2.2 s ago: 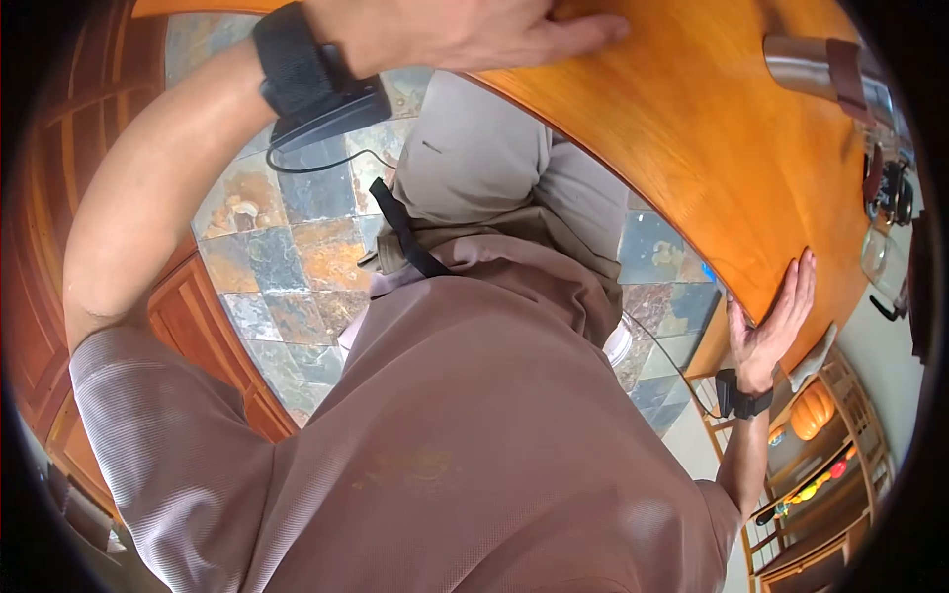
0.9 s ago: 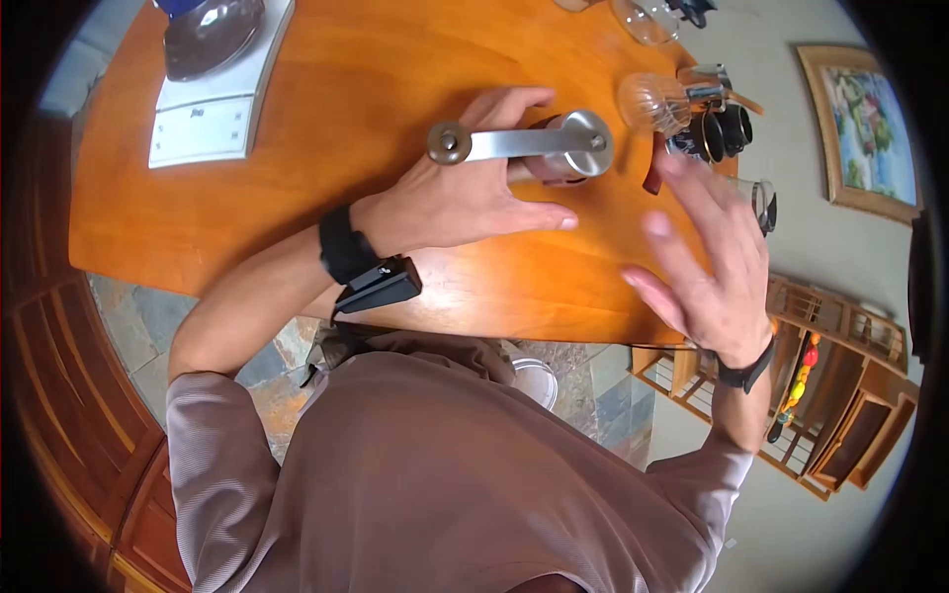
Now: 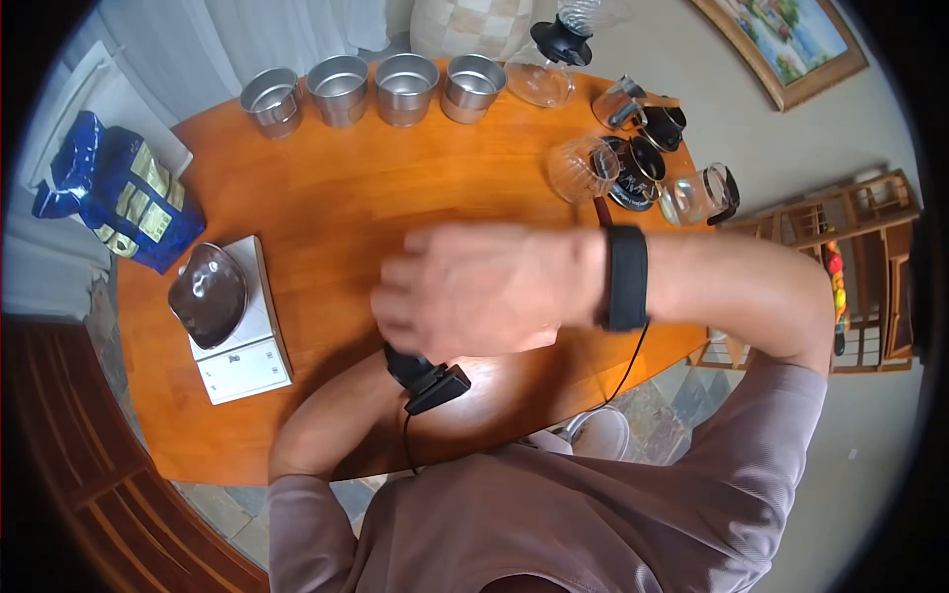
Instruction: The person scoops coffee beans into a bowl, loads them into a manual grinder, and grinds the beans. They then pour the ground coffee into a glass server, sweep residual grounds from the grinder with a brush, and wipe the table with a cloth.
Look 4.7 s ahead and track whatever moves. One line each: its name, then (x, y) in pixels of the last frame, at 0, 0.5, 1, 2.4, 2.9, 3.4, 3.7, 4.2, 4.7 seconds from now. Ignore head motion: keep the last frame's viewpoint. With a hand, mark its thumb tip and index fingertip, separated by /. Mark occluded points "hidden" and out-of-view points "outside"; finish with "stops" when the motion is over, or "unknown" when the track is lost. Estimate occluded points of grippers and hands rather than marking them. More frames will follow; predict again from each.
left hand: (546, 337)/(545, 310) (528, 313)/(518, 286) (546, 321)/(540, 305) (546, 331)/(535, 291) (482, 359)/(459, 315) (351, 548)/(347, 548) (365, 543)/(361, 543) (367, 527)/(364, 526) (370, 527)/(368, 525)
right hand: (441, 331)/(411, 317) (571, 290)/(596, 282) (384, 409)/(443, 367) (403, 331)/(379, 242) (488, 334)/(497, 223) (521, 250)/(499, 241) (513, 255)/(494, 247) (509, 263)/(492, 255) (507, 265)/(492, 257)

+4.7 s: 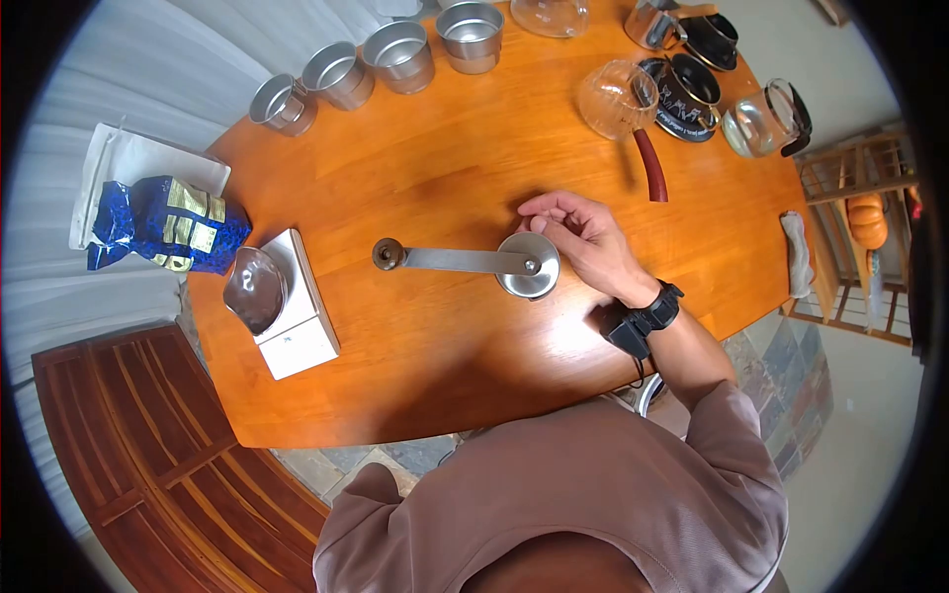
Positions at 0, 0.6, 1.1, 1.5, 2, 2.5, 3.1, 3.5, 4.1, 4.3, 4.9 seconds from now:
left hand: (426, 485)/(426, 483) (429, 486)/(429, 484) (432, 487)/(433, 485) (438, 493)/(438, 490) (450, 501)/(452, 498) (450, 500)/(452, 498) (448, 497)/(451, 494) (442, 490)/(445, 486) (381, 443)/(395, 427) (363, 277)/(343, 297) (482, 171)/(448, 163)
right hand: (533, 222)/(518, 214) (533, 225)/(518, 217) (533, 226)/(518, 218) (531, 225)/(518, 216) (534, 224)/(520, 215) (533, 222)/(519, 213) (532, 230)/(519, 219) (531, 226)/(518, 215) (546, 263)/(514, 199) (536, 304)/(509, 215) (520, 313)/(500, 240)

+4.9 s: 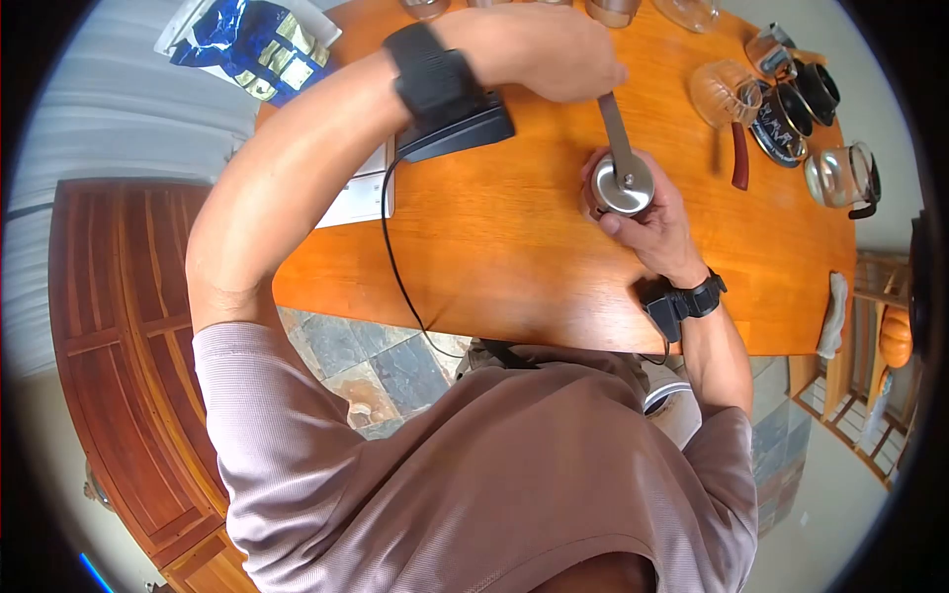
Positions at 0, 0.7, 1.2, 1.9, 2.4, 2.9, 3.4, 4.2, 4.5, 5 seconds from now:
steel manual coffee grinder with crank: (618, 187) (628, 178) (632, 171) (627, 176) (618, 193) (621, 193) (617, 193) (620, 194) stops
left hand: (604, 85)/(573, 71) (556, 211)/(512, 204) (648, 72)/(626, 73) (576, 88)/(521, 85) (614, 337)/(584, 317) (561, 215)/(535, 179) (663, 479)/(657, 485) (674, 484)/(663, 479) (659, 459)/(649, 461) (510, 161)/(495, 149)
right hand: (595, 224)/(598, 151) (619, 186)/(619, 136) (610, 200)/(613, 147) (604, 217)/(600, 152) (593, 232)/(584, 164) (598, 233)/(586, 169) (593, 233)/(581, 164) (598, 234)/(584, 165) (598, 236)/(582, 164) (605, 237)/(587, 167)

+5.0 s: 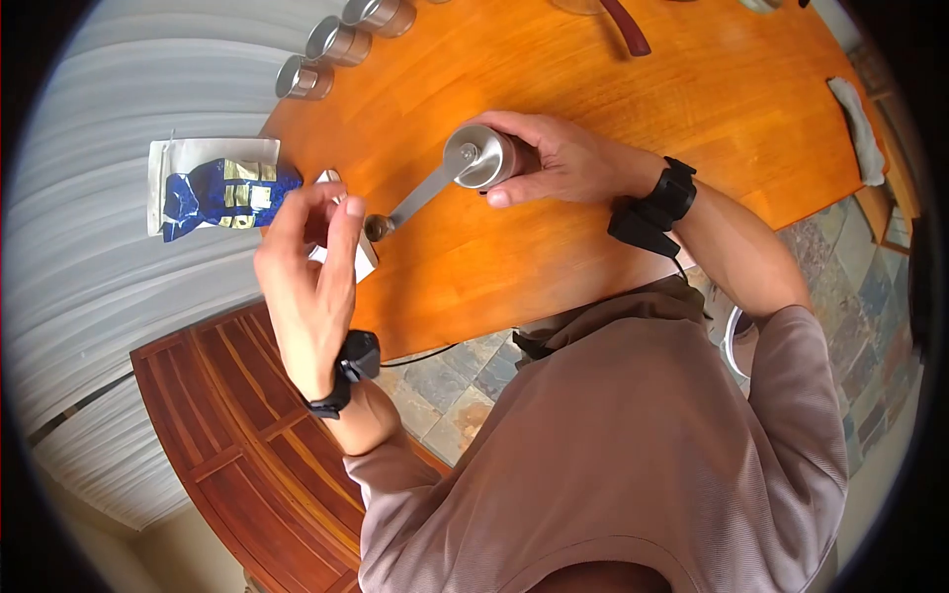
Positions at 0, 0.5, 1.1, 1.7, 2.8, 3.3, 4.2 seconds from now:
left hand: (356, 205)/(350, 201) (365, 135)/(346, 138) (476, 289)/(479, 268) (561, 214)/(546, 187) (461, 303)/(453, 296) (524, 52)/(499, 40) (626, 169)/(625, 145)
right hand: (492, 204)/(457, 150) (492, 208)/(454, 153) (493, 184)/(470, 142) (505, 203)/(486, 169) (511, 192)/(474, 142) (507, 200)/(472, 152) (505, 203)/(467, 160)

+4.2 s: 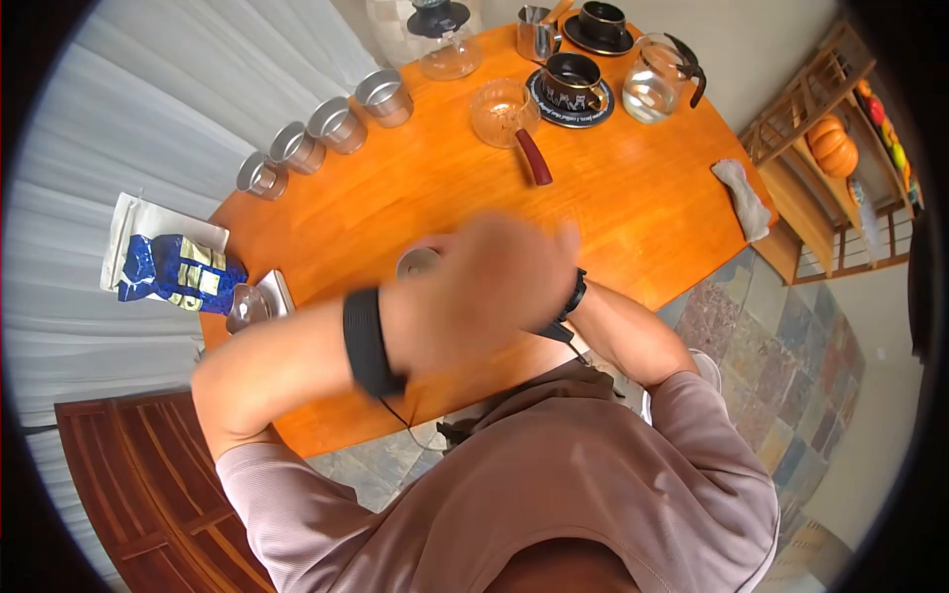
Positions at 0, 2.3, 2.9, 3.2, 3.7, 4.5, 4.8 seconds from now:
steel manual coffee grinder with crank: (420, 265) (434, 267) (445, 274) (443, 273) (431, 272) stops
left hand: (527, 278)/(526, 261) (220, 577)/(182, 552) (241, 545)/(174, 522) (408, 411)/(349, 402) (522, 376)/(508, 345) (521, 362)/(505, 345) (530, 361)/(508, 332)

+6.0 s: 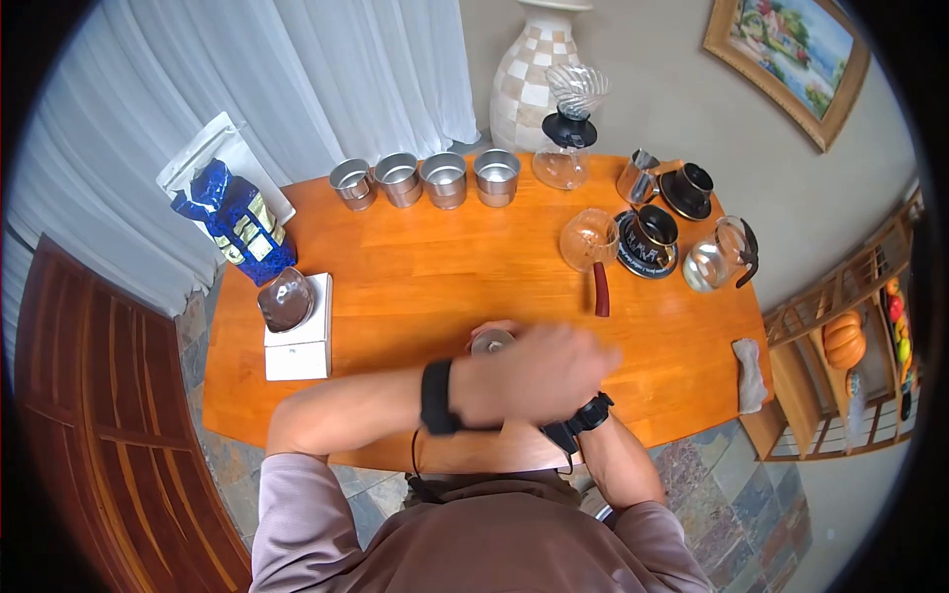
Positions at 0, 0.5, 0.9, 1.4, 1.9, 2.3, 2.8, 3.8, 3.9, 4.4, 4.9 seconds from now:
left hand: (579, 385)/(581, 371) (408, 407)/(401, 391) (313, 498)/(197, 412) (231, 523)/(172, 482) (277, 492)/(168, 439) (290, 487)/(184, 428) (290, 496)/(202, 441) unknown
right hand: (488, 364)/(493, 334) (480, 383)/(471, 337) (482, 382)/(473, 331) (482, 383)/(473, 331) (485, 384)/(478, 334) (482, 382)/(477, 331) (486, 378)/(479, 327) (482, 387)/(477, 335) (482, 387)/(480, 335) (481, 383)/(471, 328) (476, 383)/(473, 334)

